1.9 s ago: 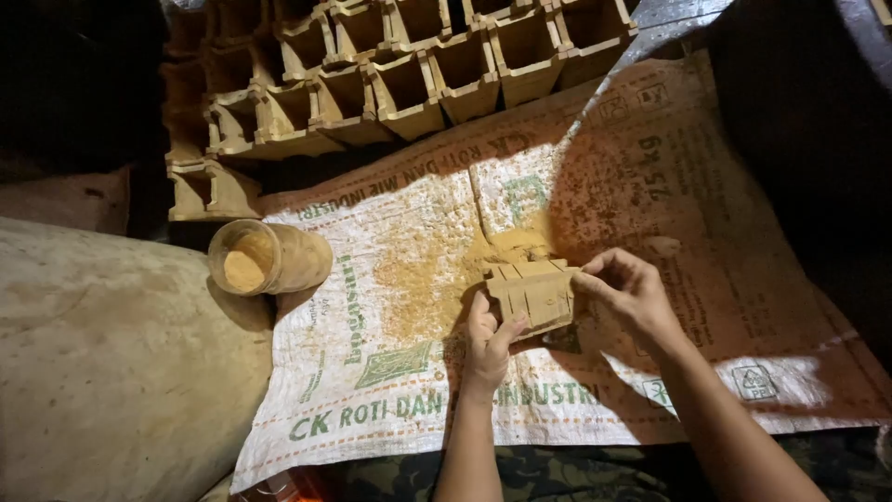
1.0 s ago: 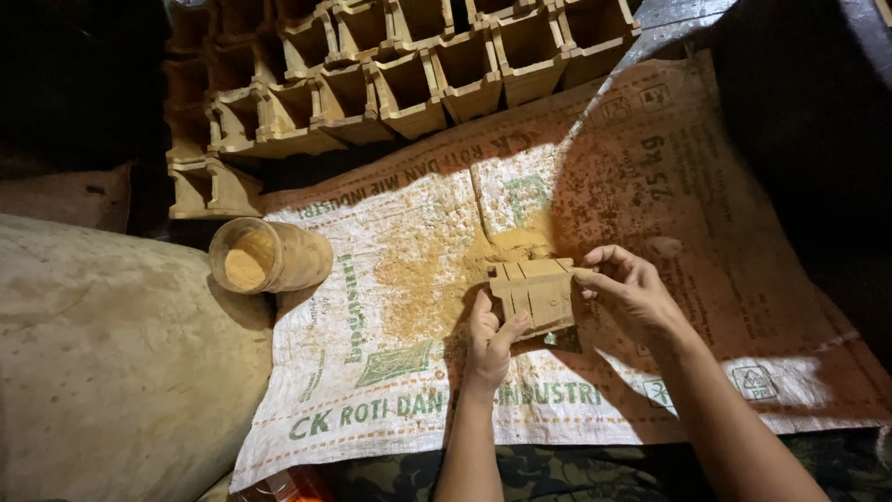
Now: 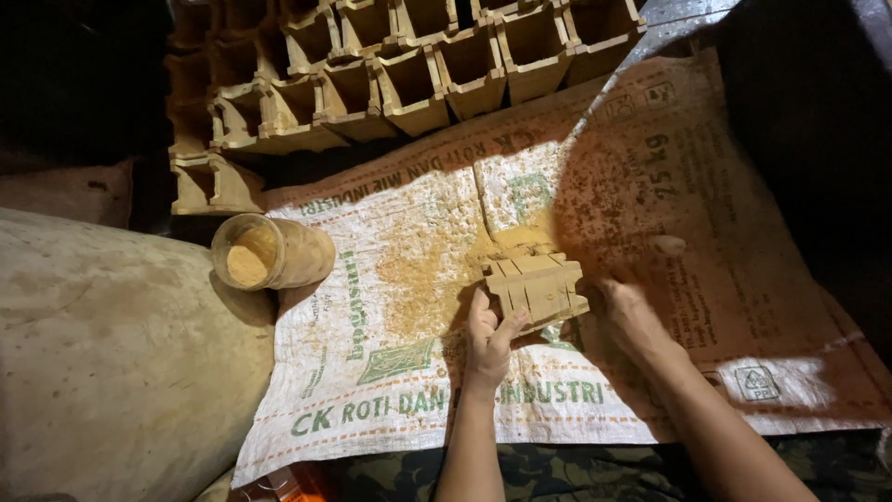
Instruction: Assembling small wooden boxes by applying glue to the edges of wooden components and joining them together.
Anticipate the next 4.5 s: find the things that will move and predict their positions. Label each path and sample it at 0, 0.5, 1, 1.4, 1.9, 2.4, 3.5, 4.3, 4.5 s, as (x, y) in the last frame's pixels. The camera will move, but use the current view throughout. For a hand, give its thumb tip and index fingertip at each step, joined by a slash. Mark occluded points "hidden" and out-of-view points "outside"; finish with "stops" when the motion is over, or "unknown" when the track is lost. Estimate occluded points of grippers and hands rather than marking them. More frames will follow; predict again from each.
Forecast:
left hand: (516, 317)/(486, 287) (532, 308)/(503, 276) (535, 308)/(495, 279) (536, 311)/(502, 277) (528, 310)/(490, 287) (527, 320)/(502, 291) (548, 303)/(500, 267) (564, 318)/(522, 273) (548, 323)/(534, 272)
right hand: (590, 299)/(594, 305) (563, 287)/(562, 282) (564, 261)/(563, 254) (597, 295)/(590, 288) (565, 276)/(572, 275) (573, 249)/(574, 249) (543, 281)/(548, 280) (546, 264)/(544, 255) (538, 268)/(538, 258)

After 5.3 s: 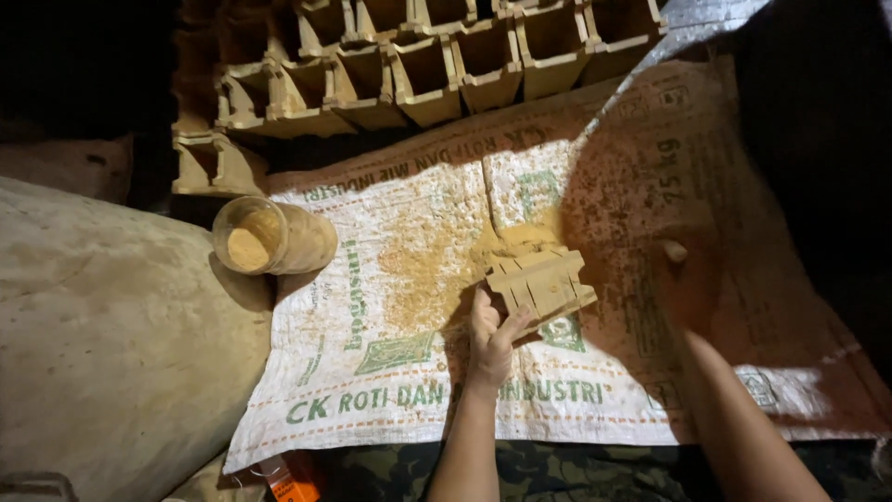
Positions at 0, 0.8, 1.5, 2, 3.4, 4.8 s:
small white glue bottle: (673, 252) (547, 305) (535, 313) (534, 315) (531, 317) (557, 303)
left hand: (531, 301)/(501, 263) (528, 313)/(498, 273) (532, 312)/(518, 285) (534, 309)/(499, 285) (538, 312)/(529, 290) (541, 306)/(522, 270)
right hand: (655, 244)/(661, 239) (560, 313)/(557, 298) (542, 320)/(542, 297) (547, 315)/(539, 309) (538, 312)/(540, 320) (564, 307)/(555, 304)

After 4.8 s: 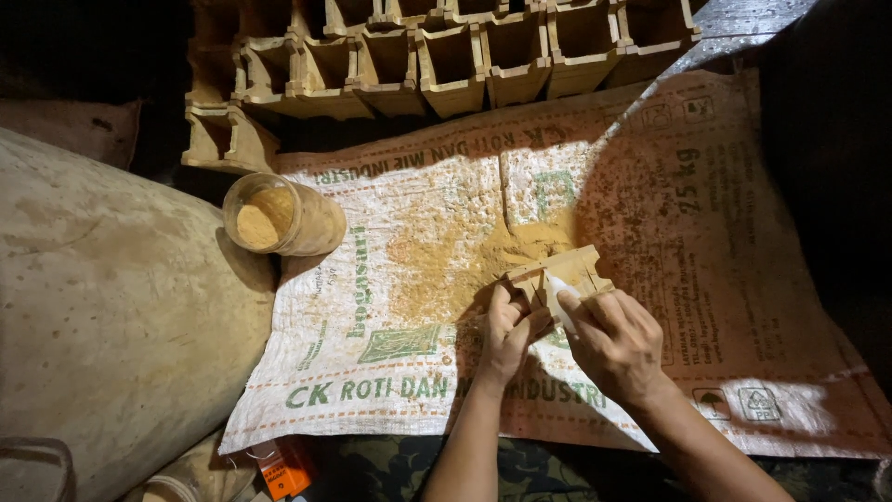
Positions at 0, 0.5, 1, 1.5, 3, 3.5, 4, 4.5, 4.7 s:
small grooved wooden box: (556, 284) (554, 285) (553, 287) (553, 287) (430, 234) (384, 231) (459, 261) (541, 300) (550, 314)
small white glue bottle: (569, 301) (575, 299) (586, 293) (598, 292) (680, 276) (689, 273) stops
left hand: (551, 303)/(533, 267) (562, 302)/(511, 267) (570, 304)/(514, 268) (560, 308)/(534, 261) (456, 263)/(436, 230) (399, 247)/(387, 234) (440, 274)/(422, 261) (449, 281)/(493, 279) (450, 292)/(488, 310)
right hand: (575, 305)/(566, 302) (590, 303)/(579, 300) (597, 300)/(582, 295) (609, 294)/(592, 293) (665, 281)/(682, 298) (691, 265)/(685, 290) (680, 293)/(694, 261) (593, 326)/(594, 307) (612, 301)/(605, 323)

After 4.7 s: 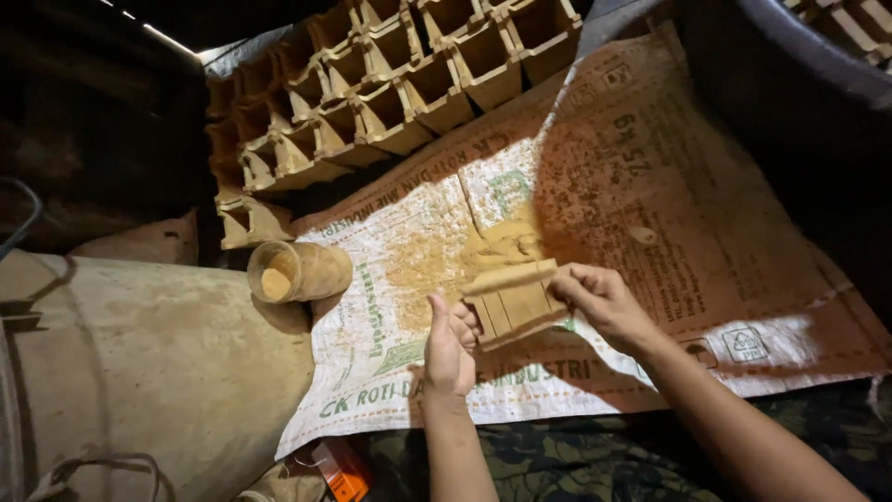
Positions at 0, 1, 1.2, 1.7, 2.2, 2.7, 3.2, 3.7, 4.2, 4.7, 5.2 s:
small grooved wooden box: (513, 301) (477, 296) (474, 302) (472, 309) (481, 302) (465, 309) (496, 315) (500, 316) stops
left hand: (430, 301)/(471, 310) (463, 311)/(459, 292) (474, 310)/(473, 293) (496, 356)/(444, 272) (482, 335)/(457, 264) (475, 339)/(439, 288) (498, 346)/(479, 289) stops
right hand: (550, 278)/(550, 299) (513, 328)/(507, 271) (506, 324)/(489, 271) (491, 335)/(490, 265) (504, 329)/(502, 259) (552, 298)/(546, 282) (550, 287)/(543, 283) (527, 295)/(526, 291) (538, 292)/(527, 273) (528, 292)/(522, 274) (511, 301)/(520, 280)

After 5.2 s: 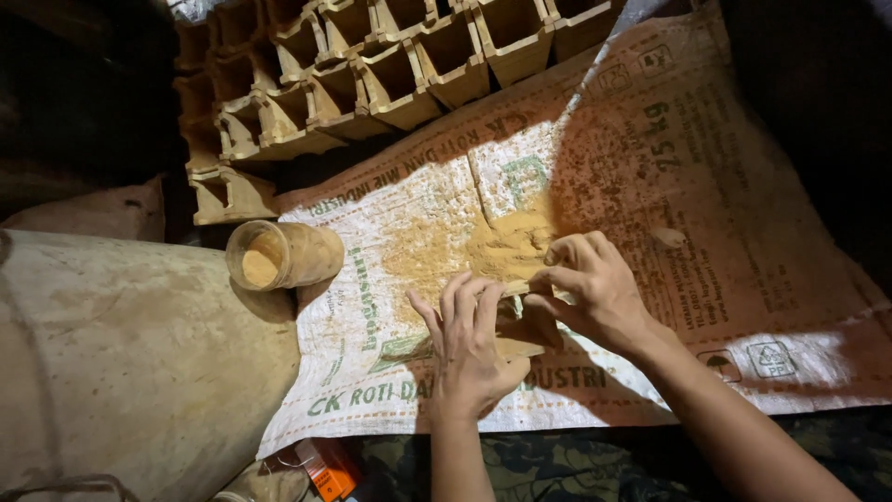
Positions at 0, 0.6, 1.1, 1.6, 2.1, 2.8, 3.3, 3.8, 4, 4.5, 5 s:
small grooved wooden box: (521, 321) (522, 319) (530, 314) (523, 321) (527, 314) (519, 317) (517, 321) (497, 301) (495, 296) (492, 294) (504, 296)
left hand: (519, 353)/(503, 291) (537, 360)/(495, 283) (549, 358)/(500, 281) (515, 357)/(508, 288) (487, 360)/(504, 288) (494, 360)/(502, 292) (503, 352)/(500, 292) (505, 335)/(460, 282) (516, 329)/(460, 275) stops
right hand: (528, 302)/(538, 280) (541, 282)/(546, 268) (577, 267)/(570, 276) (521, 304)/(528, 295) (531, 319)/(519, 315) (519, 325)/(508, 304) (520, 325)/(497, 306) (598, 286)/(579, 264) (609, 293)/(589, 263) (583, 284)/(581, 276) (554, 312)/(553, 307)

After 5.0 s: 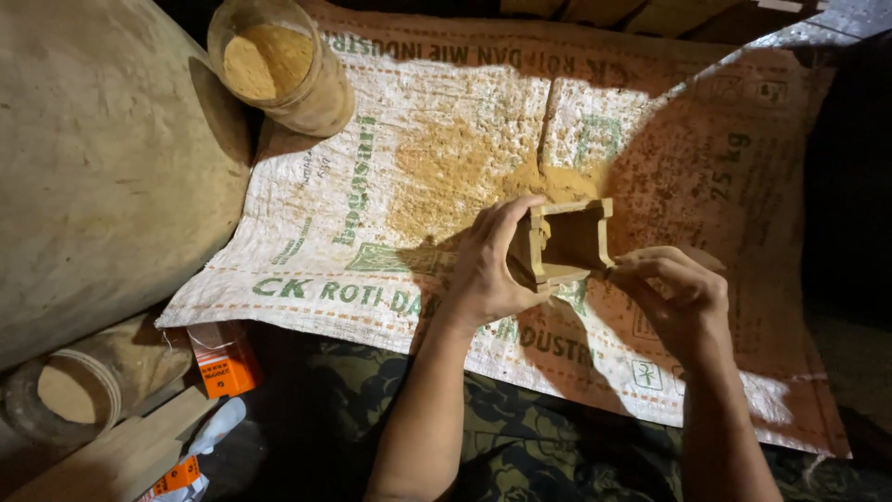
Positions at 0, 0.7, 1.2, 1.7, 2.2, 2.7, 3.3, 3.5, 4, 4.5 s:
small grooved wooden box: (566, 244) (570, 246) (567, 248) (567, 241) (564, 235) (565, 236) (604, 223) (617, 220) (621, 224) (615, 236)
left hand: (564, 282)/(535, 200) (567, 293)/(550, 205) (551, 295)/(543, 203) (553, 289)/(544, 199) (556, 276)/(545, 192) (560, 272)/(538, 195) (572, 239)/(582, 177) (591, 246)/(603, 167) (580, 242)/(595, 171) (598, 261)/(596, 186)
right hand: (610, 281)/(614, 276) (609, 289)/(611, 273) (606, 287)/(610, 270) (603, 263)/(597, 248) (595, 266)/(588, 272) (562, 293)/(554, 293) (589, 279)/(577, 266) (607, 269)/(590, 264) (607, 286)/(594, 252) (604, 283)/(596, 262)

